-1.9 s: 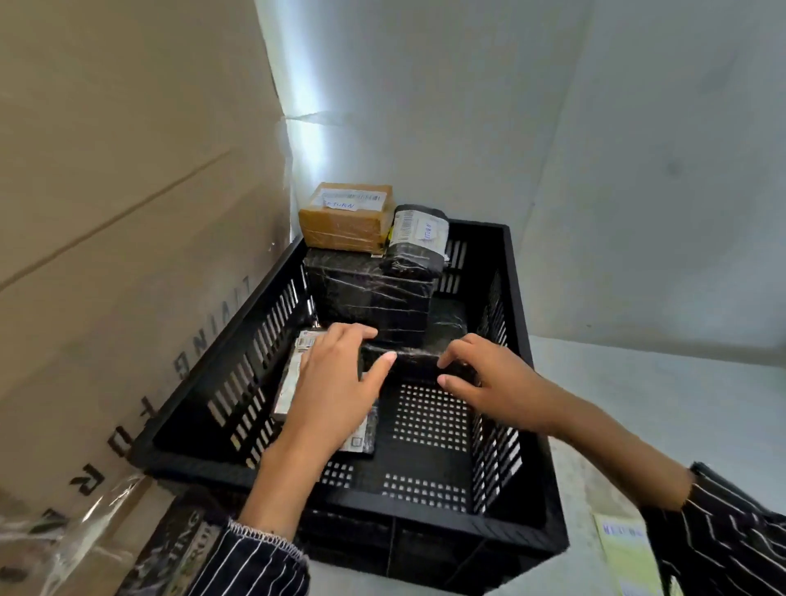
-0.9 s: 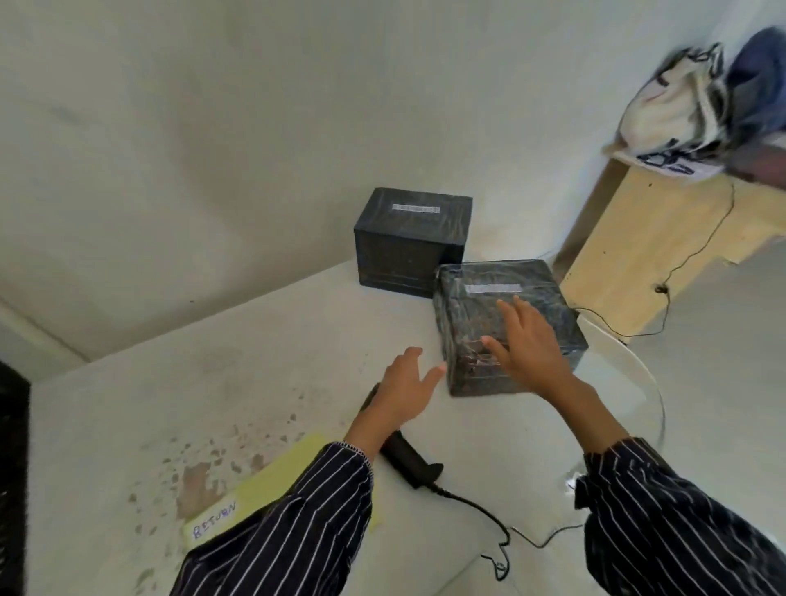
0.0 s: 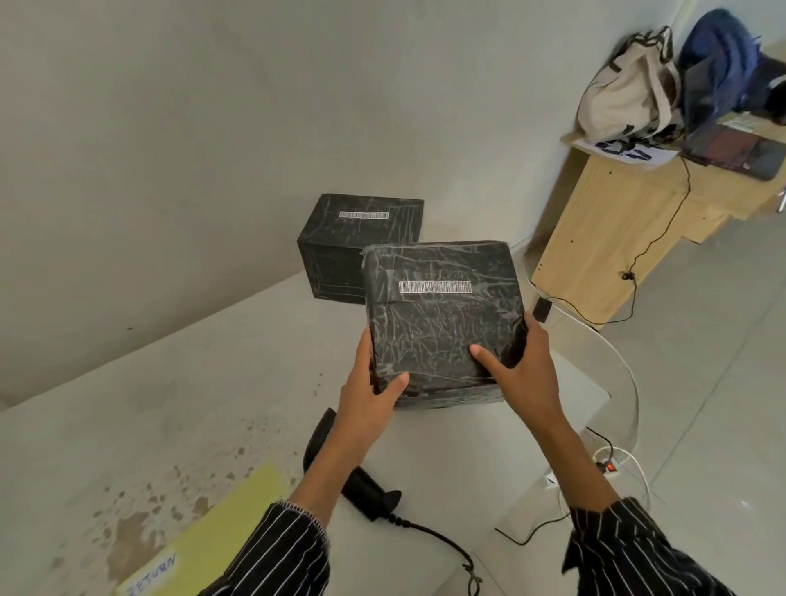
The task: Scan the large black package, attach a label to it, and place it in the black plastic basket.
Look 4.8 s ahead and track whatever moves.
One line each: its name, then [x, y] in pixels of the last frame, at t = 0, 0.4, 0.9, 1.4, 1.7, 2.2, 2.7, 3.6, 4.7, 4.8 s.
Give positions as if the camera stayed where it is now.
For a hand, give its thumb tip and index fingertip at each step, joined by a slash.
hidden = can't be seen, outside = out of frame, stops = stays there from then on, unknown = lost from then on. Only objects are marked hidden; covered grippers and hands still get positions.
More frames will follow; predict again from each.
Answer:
large black wrapped package: [445, 322] [285, 332] [94, 398] [109, 390] [107, 390] [106, 392] [112, 389] [114, 385] [130, 390] [137, 404]
black handheld barcode scanner: [349, 473] [349, 473] [349, 473] [349, 473] [349, 473] [299, 461] [121, 465] [106, 462] [331, 414] [348, 412]
left hand: [407, 371]/[378, 320] [234, 427]/[182, 373] [46, 502]/outside [68, 487]/outside [71, 486]/outside [71, 493]/outside [68, 494]/outside [71, 494]/outside [68, 472]/outside [70, 467]/[2, 461]
right hand: [471, 347]/[514, 308] [323, 368]/[370, 304] [133, 426]/[173, 356] [182, 436]/[201, 388] [322, 509]/[343, 447] [285, 503]/[295, 473] [62, 511]/[75, 512] outside/[12, 533] [292, 459]/[304, 437] [318, 452]/[328, 436]

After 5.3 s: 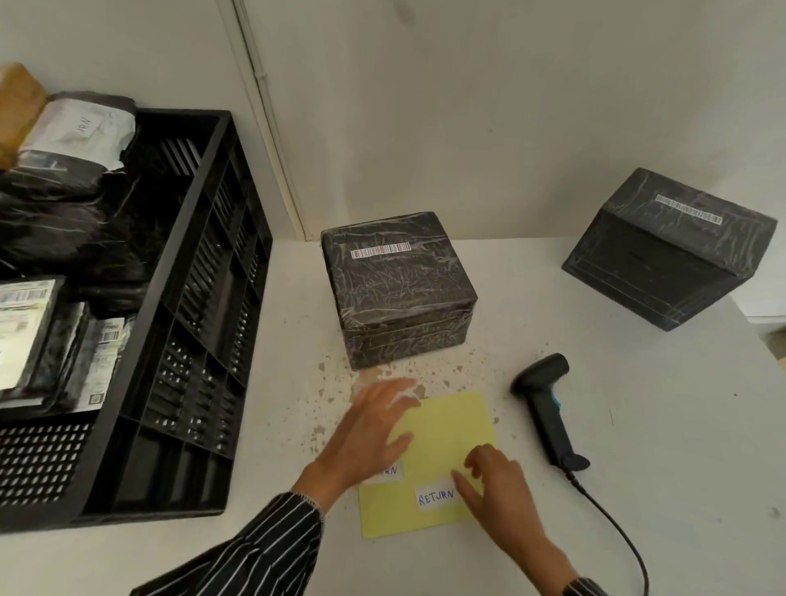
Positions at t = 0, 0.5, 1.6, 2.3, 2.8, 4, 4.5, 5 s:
white RETURN label: [437, 495] [437, 495] [440, 400] [394, 278] stops
left hand: [418, 432]/[425, 398] [414, 525]/[459, 448] [428, 432]/[430, 412] [381, 279]/[375, 270] [378, 270]/[370, 261] [380, 287]/[361, 267] [362, 288]/[351, 270] [373, 276]/[347, 268]
right hand: [453, 469]/[465, 470] [451, 505]/[455, 498] [450, 409]/[463, 414] [409, 265]/[418, 267] [400, 261]/[409, 263] [408, 284]/[413, 252] [372, 286]/[372, 283] [400, 285]/[422, 274]

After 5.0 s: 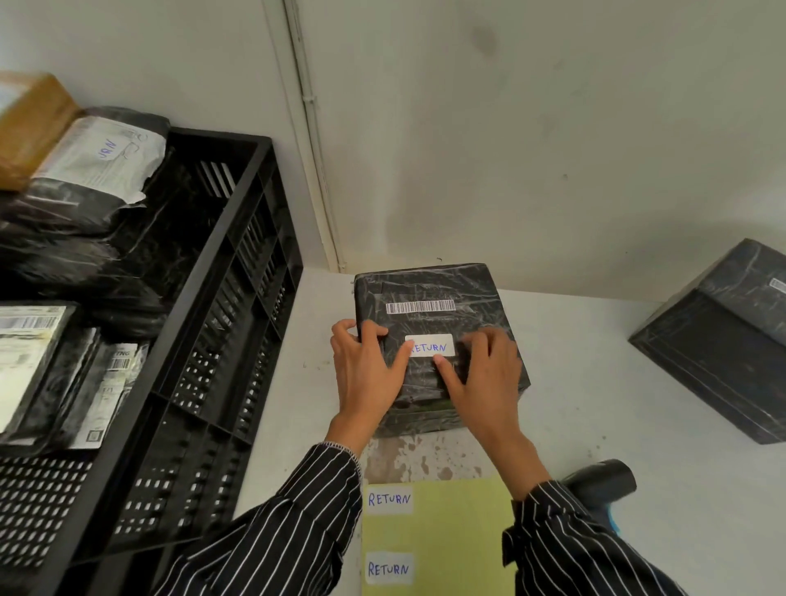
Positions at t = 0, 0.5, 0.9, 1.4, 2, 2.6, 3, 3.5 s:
large black wrapped package: [438, 345] [432, 346] [435, 362] [424, 334] hidden outside outside outside
white RETURN label: [430, 347] [430, 347] [434, 366] [416, 385] hidden outside outside outside
left hand: [409, 343]/[380, 327] [423, 346]/[356, 302] [421, 372]/[366, 322] [325, 363]/[261, 278] unknown
right hand: [439, 356]/[467, 344] [451, 335]/[501, 309] [463, 375]/[509, 330] [499, 403]/[588, 292] unknown

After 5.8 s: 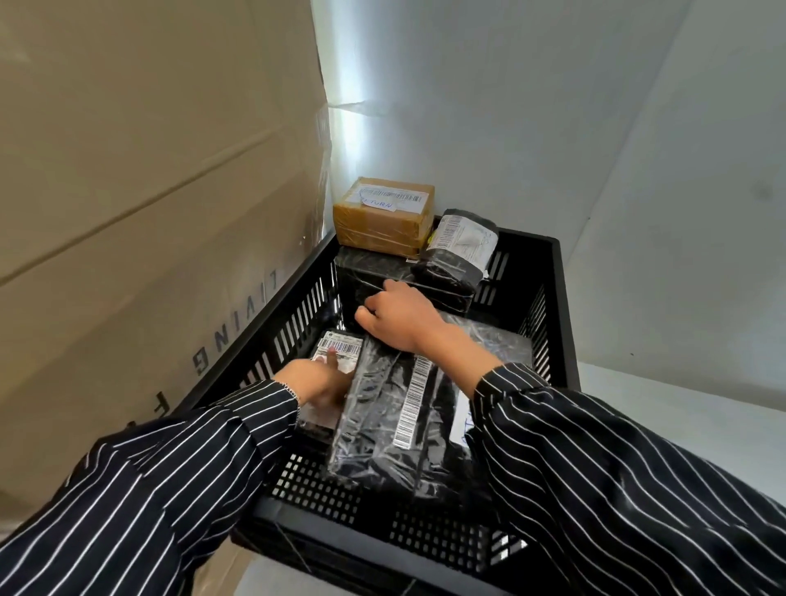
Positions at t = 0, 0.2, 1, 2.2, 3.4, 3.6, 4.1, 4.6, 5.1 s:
large black wrapped package: [424, 406] [428, 402] [438, 396] [430, 412] [409, 385] [390, 358] [503, 301] outside [734, 491]
white RETURN label: [463, 420] [468, 410] [500, 412] [489, 425] [456, 412] [437, 386] [573, 311] outside [774, 501]
right hand: [358, 304]/[381, 325] [366, 298]/[386, 318] [432, 261]/[415, 290] [401, 276]/[399, 315] [401, 241]/[387, 262] [442, 246]/[454, 209] [651, 292]/[589, 265] outside outside

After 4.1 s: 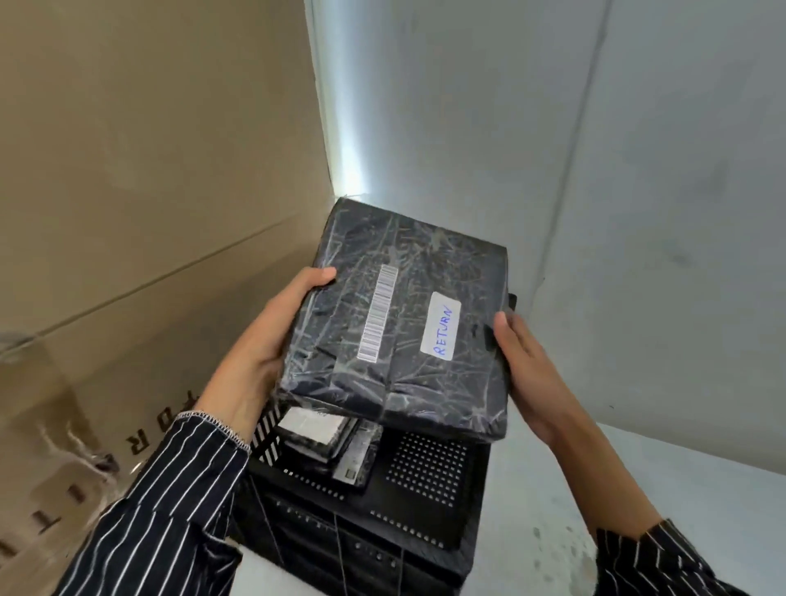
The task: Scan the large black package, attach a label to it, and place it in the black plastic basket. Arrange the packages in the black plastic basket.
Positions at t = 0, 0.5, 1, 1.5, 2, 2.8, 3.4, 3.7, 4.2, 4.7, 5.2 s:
large black wrapped package: [397, 320] [637, 314] [643, 509] [602, 517] [595, 501] stops
white RETURN label: [441, 327] [690, 365] [679, 520] [623, 509] stops
stack of small flat packages: [329, 440] [329, 440] [329, 440] [329, 440] [329, 440] [333, 420] [340, 424] [331, 412] [343, 352] [463, 338] outside
left hand: [341, 277]/[356, 291] [608, 245]/[563, 243] [584, 442]/[581, 460] [558, 469]/[536, 441] [437, 362]/[436, 361] [314, 424]/[334, 374] [309, 419]/[342, 368] [310, 404]/[334, 357] [312, 337]/[307, 290] [447, 318]/[454, 314] outside/[766, 439]
right hand: [492, 316]/[474, 303] [737, 349]/[705, 322] [725, 497]/[716, 492] [635, 485]/[646, 464] [484, 353]/[476, 352] [373, 404]/[378, 437] [377, 433]/[395, 440] [376, 415]/[387, 412] [396, 366]/[396, 365] [539, 351]/[529, 362] outside

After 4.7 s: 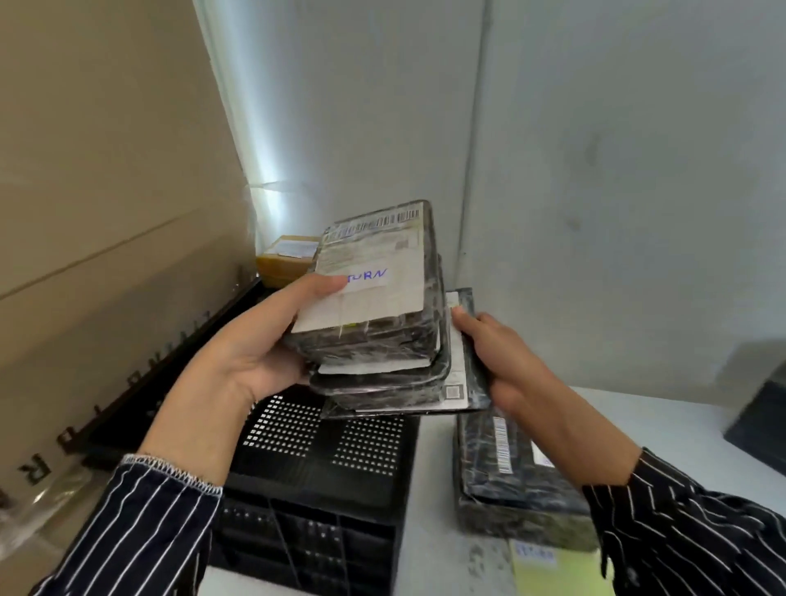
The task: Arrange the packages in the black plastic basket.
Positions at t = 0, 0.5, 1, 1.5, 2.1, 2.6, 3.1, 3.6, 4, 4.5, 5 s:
large black wrapped package: [518, 473] [518, 473] [518, 473] [518, 473] [518, 473] [529, 454] [568, 325] [369, 225] [287, 329] [285, 390] [294, 433]
white RETURN label: [542, 456] [542, 456] [542, 456] [542, 456] [542, 456] [548, 445] [594, 339] [388, 273] [283, 330] [268, 419] [283, 436]
stack of small flat packages: [378, 307] [663, 383] [689, 429] [646, 435] stops
left hand: [352, 285]/[365, 285] [666, 369]/[628, 360] [684, 411]/[660, 407] [656, 418]/[632, 402] [608, 406]/[607, 395] [495, 450]/[455, 444] [507, 332]/[474, 300] [277, 210]/[267, 151] [225, 267]/[207, 272] [247, 353]/[239, 347] [286, 420]/[307, 373]
right hand: [449, 312]/[442, 324] [745, 363]/[674, 389] [754, 408]/[689, 429] [671, 435]/[652, 441] [688, 429]/[687, 424] [580, 462]/[576, 445] [636, 367]/[642, 358] [464, 237]/[501, 207] [340, 321]/[380, 323] [324, 402]/[369, 404] [309, 415]/[331, 419]

